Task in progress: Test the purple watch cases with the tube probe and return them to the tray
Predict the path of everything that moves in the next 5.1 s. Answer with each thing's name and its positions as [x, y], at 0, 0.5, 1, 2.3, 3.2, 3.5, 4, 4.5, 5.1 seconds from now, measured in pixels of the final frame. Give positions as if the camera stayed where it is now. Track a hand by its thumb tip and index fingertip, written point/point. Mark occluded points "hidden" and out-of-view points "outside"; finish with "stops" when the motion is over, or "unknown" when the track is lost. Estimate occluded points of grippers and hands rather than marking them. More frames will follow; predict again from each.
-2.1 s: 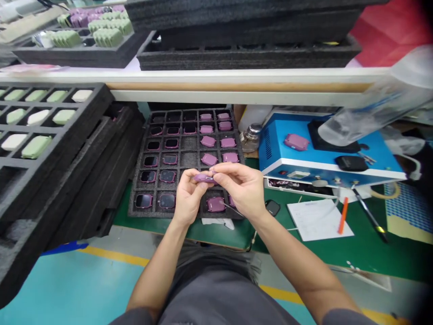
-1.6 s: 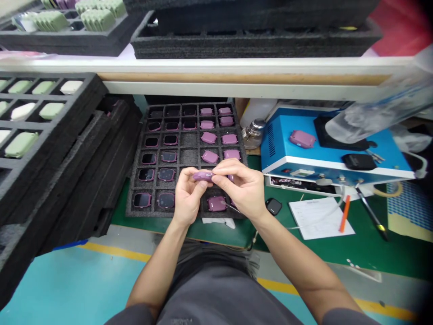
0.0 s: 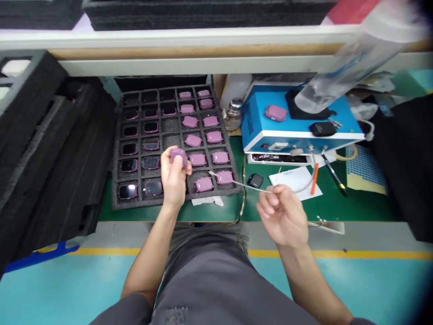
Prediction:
purple watch case: [178, 157] [191, 152] [196, 152] [198, 148] [198, 149] [198, 149] [199, 149] [177, 168] [173, 160]
clear tube probe: [260, 190] [249, 166] [247, 160] [249, 157] [250, 157] [249, 157] [250, 157] [245, 164] [243, 167]
left hand: [185, 153]/[177, 149] [194, 156]/[188, 146] [199, 158]/[193, 147] [201, 155]/[192, 144] [201, 155]/[192, 145] [201, 155]/[193, 144] [202, 155]/[193, 145] [170, 167]/[178, 161] [174, 146]/[181, 142]
right hand: [275, 187]/[267, 191] [212, 152]/[210, 152] [211, 150]/[207, 151] [210, 146]/[205, 147] [211, 146]/[205, 148] [210, 146]/[205, 148] [210, 146]/[205, 148] [214, 154]/[210, 155] [214, 155]/[209, 154]

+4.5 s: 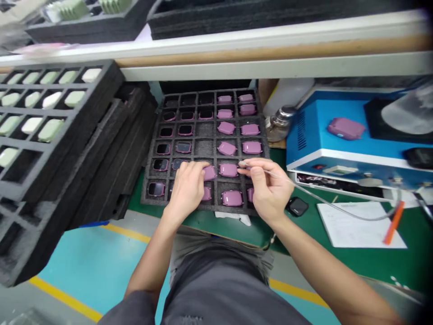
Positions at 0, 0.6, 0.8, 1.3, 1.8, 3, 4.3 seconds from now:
purple watch case: [208, 172] [205, 163] stops
purple watch case: [206, 113] [206, 113] [206, 111] [236, 161] [238, 161] [238, 156] [239, 160]
clear tube probe: [296, 185] [291, 187] [291, 186] [300, 184] [301, 181] [305, 176] [300, 181]
left hand: [201, 171]/[210, 165] [209, 150]/[216, 146] [205, 114]/[209, 110] [239, 167]/[238, 157] [242, 168]/[241, 156] [243, 164]/[239, 152] [234, 166]/[238, 153]
right hand: [256, 166]/[250, 166] [255, 166]/[247, 165] [257, 166]/[249, 164] [259, 166]/[250, 161] [256, 163]/[250, 160] [256, 158]/[250, 157] [254, 165]/[248, 163]

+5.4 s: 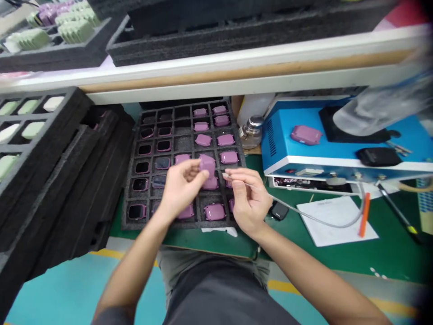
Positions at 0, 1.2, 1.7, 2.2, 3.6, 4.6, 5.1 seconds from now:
purple watch case: [207, 165] [183, 158] stops
purple watch case: [182, 112] [216, 176] [214, 174] [214, 175] [179, 144] stops
purple watch case: [156, 209] [156, 209] [156, 209] [156, 209] [156, 209] [209, 179] [214, 177]
left hand: [207, 166]/[207, 159] [220, 183]/[218, 173] [220, 181]/[217, 171] [220, 181]/[216, 172] [177, 142]/[185, 139] [210, 183]/[207, 171] [219, 181]/[216, 171]

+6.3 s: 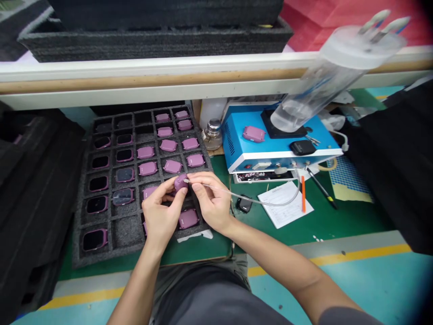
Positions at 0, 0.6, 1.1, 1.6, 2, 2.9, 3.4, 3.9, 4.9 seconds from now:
purple watch case: [181, 183] [181, 182] [181, 183] [183, 185] [184, 186] [181, 181] [146, 138] stops
purple watch case: [123, 197] [123, 197] [123, 197] [123, 197] [123, 197] [123, 197] [123, 197] [127, 202] [181, 186]
left hand: [186, 188]/[181, 177] [186, 187]/[181, 176] [186, 188]/[181, 176] [186, 191]/[184, 179] [185, 193]/[183, 180] [185, 188]/[182, 177] [140, 131]/[146, 132] [128, 211]/[133, 202] [178, 190]/[181, 182]

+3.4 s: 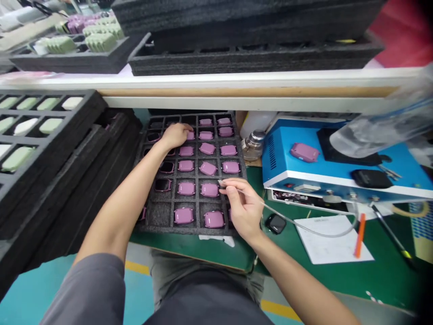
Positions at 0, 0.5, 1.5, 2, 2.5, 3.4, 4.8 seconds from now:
purple watch case: [162, 184] [165, 187] [217, 184] [217, 184] [217, 182] [216, 182] [188, 120]
left hand: [186, 128]/[190, 129] [165, 194]/[169, 187] [213, 187]/[216, 180] [213, 188]/[216, 180] [215, 186]/[216, 178] [215, 185]/[216, 177] [191, 119]/[194, 118]

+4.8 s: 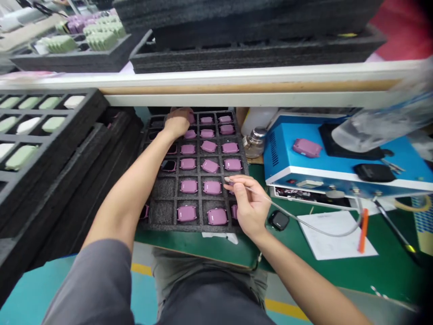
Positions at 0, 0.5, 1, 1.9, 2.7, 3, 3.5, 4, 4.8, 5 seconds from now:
purple watch case: [168, 165] [168, 165] [168, 165] [242, 179] [240, 178] stops
clear tube probe: [274, 203] [282, 197] [301, 195] [314, 205] [299, 198] [299, 198] [305, 197] stops
black foam grid tray: [187, 167] [188, 167] [193, 178] [197, 167] stops
left hand: [192, 117]/[196, 117] [144, 168]/[139, 157] [147, 192]/[143, 177] [247, 183]/[240, 173] stops
right hand: [237, 185]/[232, 184] [237, 174]/[233, 175] [251, 169]/[247, 170] [265, 178]/[257, 175] [262, 181]/[255, 180] [262, 181]/[255, 180] [263, 178]/[255, 178] stops

